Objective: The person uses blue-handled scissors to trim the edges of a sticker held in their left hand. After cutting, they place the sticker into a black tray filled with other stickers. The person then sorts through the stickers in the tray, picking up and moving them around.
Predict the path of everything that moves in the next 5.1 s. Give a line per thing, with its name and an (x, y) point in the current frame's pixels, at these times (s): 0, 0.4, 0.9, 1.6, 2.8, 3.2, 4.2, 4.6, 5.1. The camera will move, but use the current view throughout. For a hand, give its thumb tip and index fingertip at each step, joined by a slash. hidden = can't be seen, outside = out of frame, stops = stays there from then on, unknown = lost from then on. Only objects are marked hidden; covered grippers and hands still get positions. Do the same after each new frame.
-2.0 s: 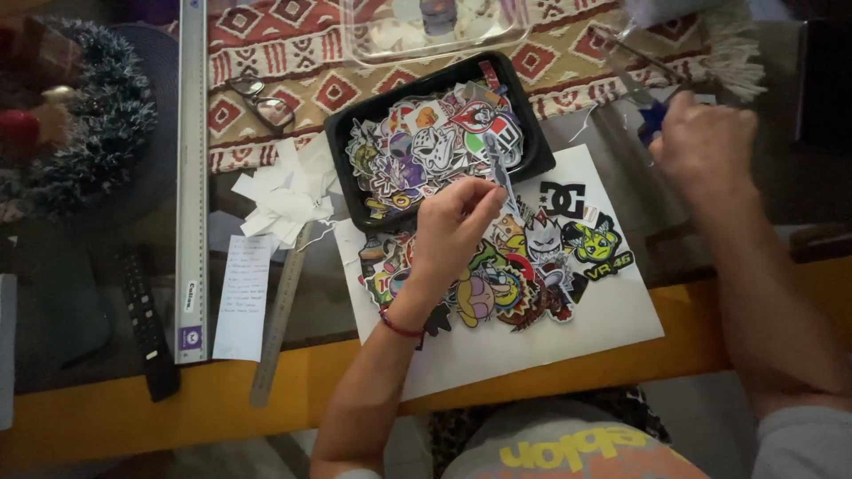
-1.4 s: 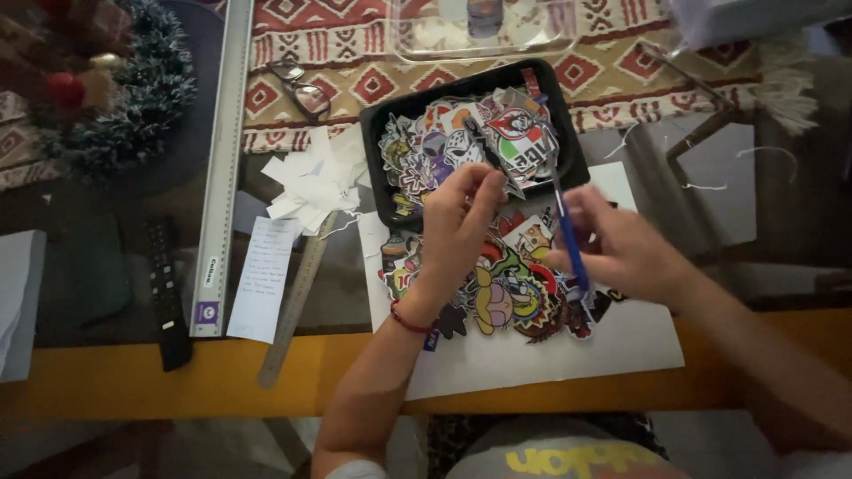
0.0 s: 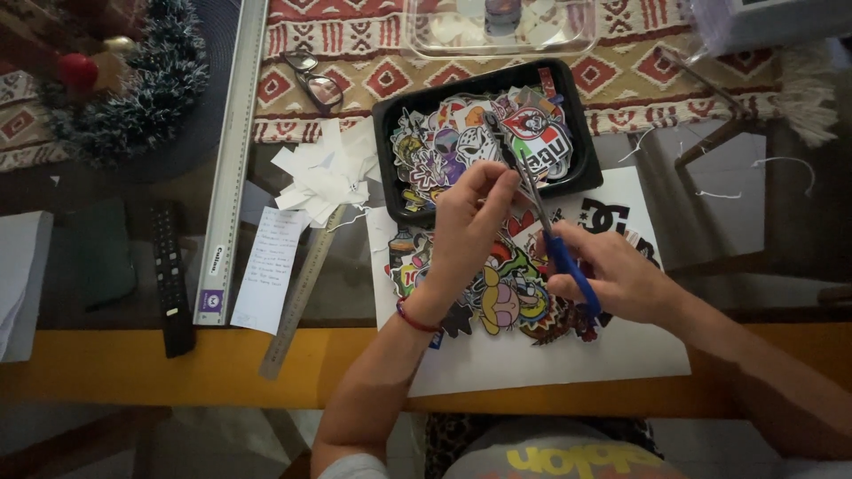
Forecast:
black-and-white sticker: (506, 150) (502, 150) (502, 148) (508, 155) (533, 172) (535, 171) (533, 184) (531, 184) (530, 191)
left hand: (514, 177)/(525, 182) (512, 176)/(523, 182) (512, 178)/(523, 182) (517, 185)/(525, 186) (538, 200)/(547, 208) (541, 202)/(549, 208) (528, 189)/(537, 195) (525, 189)/(532, 195) (524, 192)/(531, 199)

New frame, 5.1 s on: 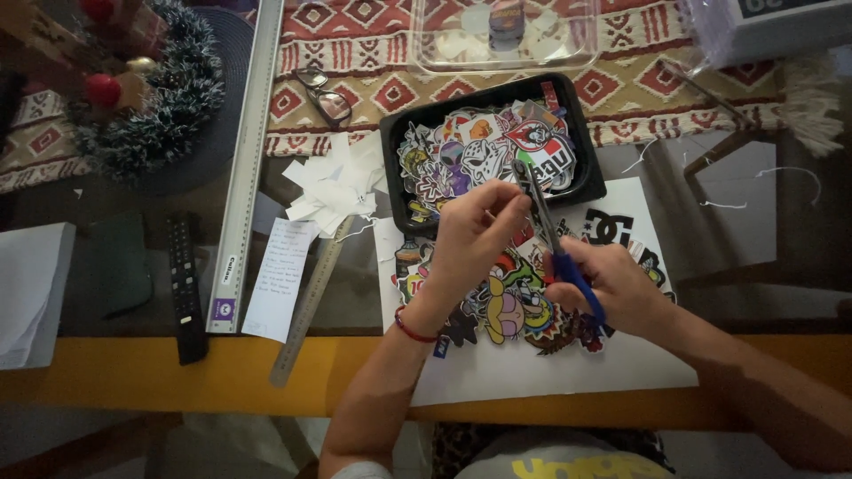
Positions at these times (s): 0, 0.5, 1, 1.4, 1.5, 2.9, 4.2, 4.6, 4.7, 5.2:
blue-handled scissors: (556, 247) (560, 248) (563, 249) (564, 249) (565, 249) (566, 248) (564, 249) (572, 236) (578, 227) (598, 214)
black-and-white sticker: (531, 202) (539, 213) (549, 216) (549, 216) (549, 216) (554, 220) (552, 221) (533, 219) (517, 216) (533, 207)
left hand: (525, 204)/(532, 210) (535, 211)/(538, 215) (541, 214)/(547, 220) (538, 212)/(545, 216) (536, 210)/(544, 212) (541, 210)/(545, 221) (537, 207)/(542, 212) (527, 211)/(531, 216) (511, 205)/(516, 209) (523, 211)/(521, 218)
right hand: (540, 295)/(553, 290) (544, 295)/(558, 290) (544, 291)/(553, 283) (545, 294)/(556, 283) (544, 294)/(556, 285) (544, 299)/(555, 284) (540, 299)/(566, 288) (552, 279)/(559, 276) (562, 270)/(549, 259) (611, 206)/(574, 235)

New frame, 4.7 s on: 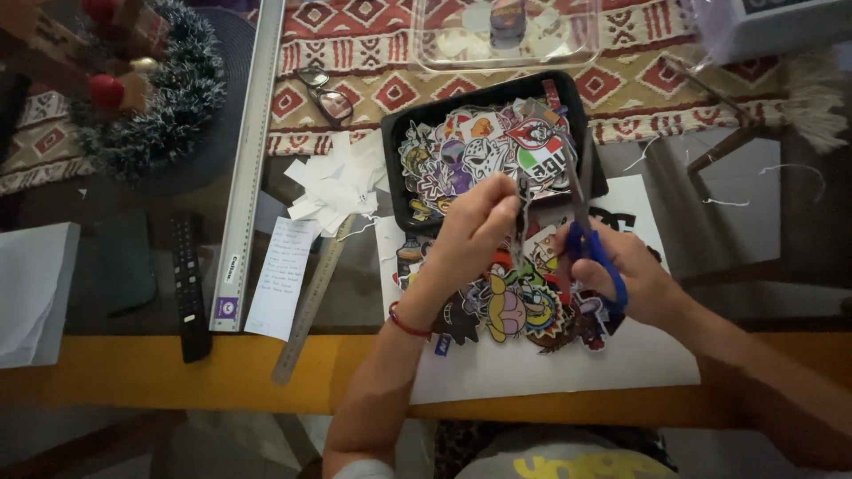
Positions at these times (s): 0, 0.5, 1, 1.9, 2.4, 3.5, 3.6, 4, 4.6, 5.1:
blue-handled scissors: (582, 224) (602, 211) (556, 256) (557, 254) (557, 252) (572, 247) (572, 246) (574, 245) (563, 244) (565, 247)
black-and-white sticker: (520, 213) (536, 204) (532, 208) (536, 207) (536, 204) (560, 230) (560, 229) (561, 226) (544, 232) (546, 235)
left hand: (514, 203)/(520, 206) (527, 208)/(525, 215) (525, 221)/(525, 225) (533, 221)/(535, 225) (533, 218)/(537, 221) (548, 218)/(555, 222) (549, 217)/(556, 219) (550, 215)/(554, 222) (537, 208)/(545, 221) (543, 207)/(551, 221)
right hand: (566, 267)/(553, 256) (615, 203)/(578, 232) (540, 312)/(547, 283) (537, 308)/(539, 277) (539, 305)/(541, 281) (551, 297)/(548, 280) (554, 296)/(548, 279) (554, 295)/(552, 279) (553, 290)/(562, 290) (545, 294)/(558, 289)

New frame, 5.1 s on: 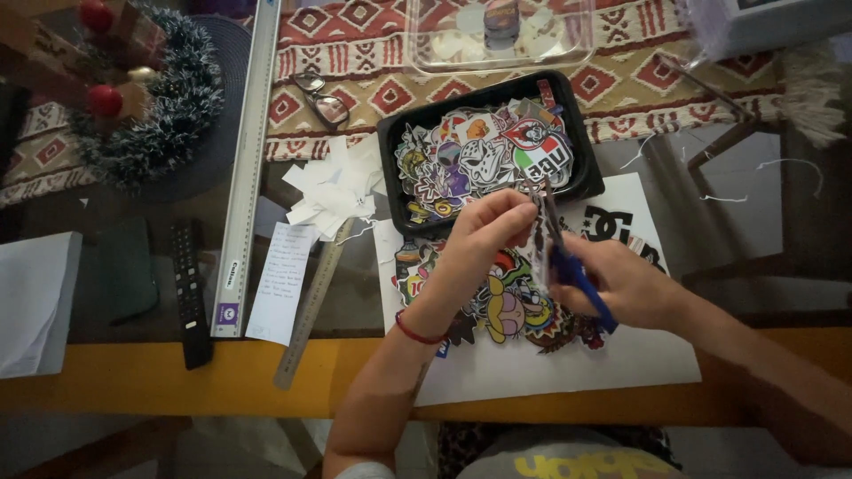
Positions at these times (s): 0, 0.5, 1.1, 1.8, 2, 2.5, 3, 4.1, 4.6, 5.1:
blue-handled scissors: (559, 247) (563, 249) (570, 242) (566, 245) (563, 245) (558, 244) (561, 244) (595, 210) (633, 198) (572, 235)
black-and-white sticker: (539, 237) (549, 239) (561, 239) (556, 242) (551, 243) (540, 240) (531, 233) (558, 235) (552, 225) (506, 186)
left hand: (535, 208)/(544, 222) (542, 213)/(547, 220) (548, 213)/(555, 218) (542, 216)/(550, 224) (539, 217)/(544, 229) (533, 219)/(537, 231) (524, 213)/(533, 222) (560, 251)/(565, 226) (570, 241)/(577, 251) (526, 202)/(534, 220)
right hand: (540, 296)/(554, 289) (540, 291)/(557, 282) (537, 283)/(558, 282) (539, 288)/(563, 282) (545, 286)/(561, 285) (538, 285)/(555, 287) (543, 283)/(553, 288) (567, 243)/(575, 252) (597, 228)/(591, 237) (548, 281)/(544, 264)

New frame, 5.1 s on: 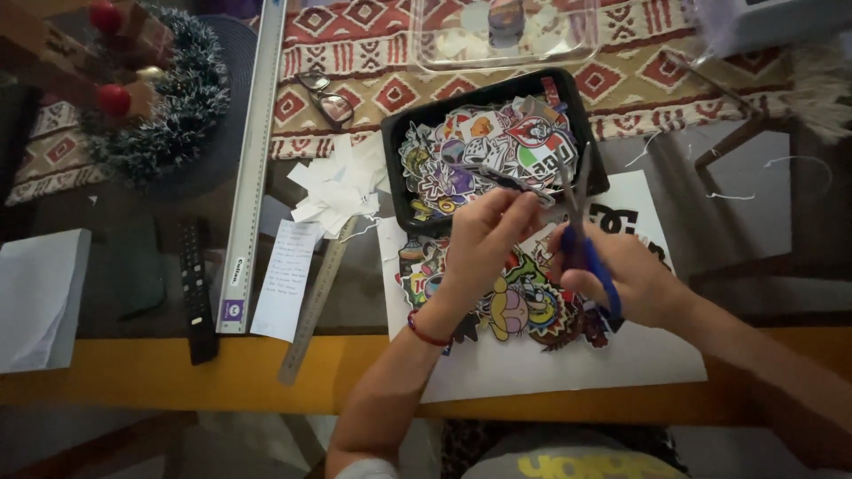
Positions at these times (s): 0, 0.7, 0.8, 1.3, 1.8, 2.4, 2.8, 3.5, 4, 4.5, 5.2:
blue-handled scissors: (578, 232) (567, 243) (566, 242) (568, 242) (569, 243) (568, 241) (568, 246) stops
black-and-white sticker: (511, 182) (525, 190) (526, 189) (522, 189) (521, 189) (519, 187) (515, 182) (531, 191) (531, 190) (529, 184) (526, 177)
left hand: (531, 199)/(540, 216) (539, 206)/(544, 220) (541, 208)/(544, 222) (543, 211)/(546, 225) (542, 209)/(544, 224) (541, 210)/(546, 223) (540, 206)/(541, 219) (539, 219)/(534, 226) stops
right hand: (554, 277)/(549, 261) (540, 296)/(549, 272) (539, 297)/(549, 273) (540, 300)/(550, 272) (543, 298)/(552, 275) (541, 297)/(554, 279) (542, 303)/(548, 277) (559, 310)/(552, 276) (561, 312)/(550, 272) (562, 311)/(556, 278) (561, 312)/(558, 279)

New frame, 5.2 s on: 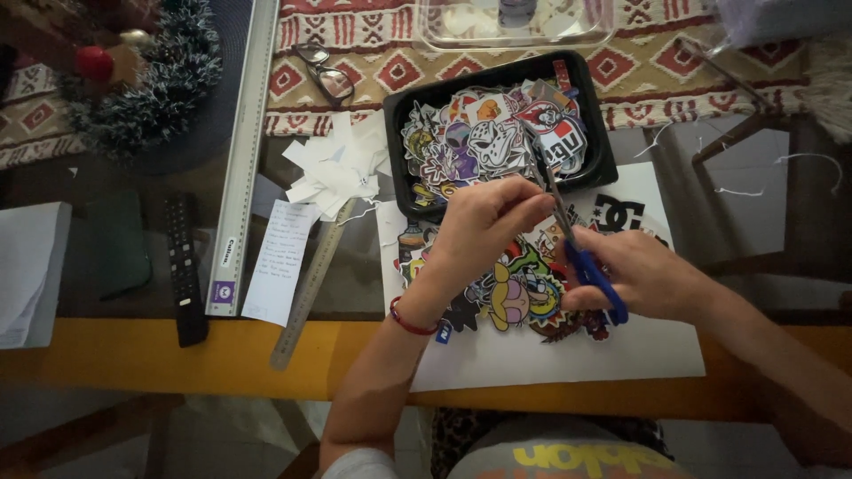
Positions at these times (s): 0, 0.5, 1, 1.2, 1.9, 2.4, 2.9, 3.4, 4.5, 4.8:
blue-handled scissors: (570, 239) (577, 237) (579, 236) (580, 234) (585, 230) (580, 236) (581, 235) (582, 232) (694, 189) (686, 191)
black-and-white sticker: (538, 162) (532, 173) (527, 202) (527, 203) (529, 202) (525, 203) (525, 205) (531, 210) (557, 221) (556, 224)
left hand: (550, 204)/(547, 210) (557, 210)/(554, 215) (570, 205)/(573, 207) (572, 208)/(572, 212) (567, 205)/(570, 210) (569, 209)/(571, 212) (570, 212)/(573, 219) (567, 217)/(572, 218) (582, 225)/(588, 232) (587, 232)/(590, 237)
right hand: (565, 303)/(561, 270) (568, 298)/(560, 262) (558, 296)/(551, 233) (561, 292)/(552, 226) (568, 287)/(567, 263) (562, 296)/(562, 260) (566, 294)/(567, 259) (583, 294)/(549, 228) (610, 223)/(641, 186) (607, 227)/(630, 194)

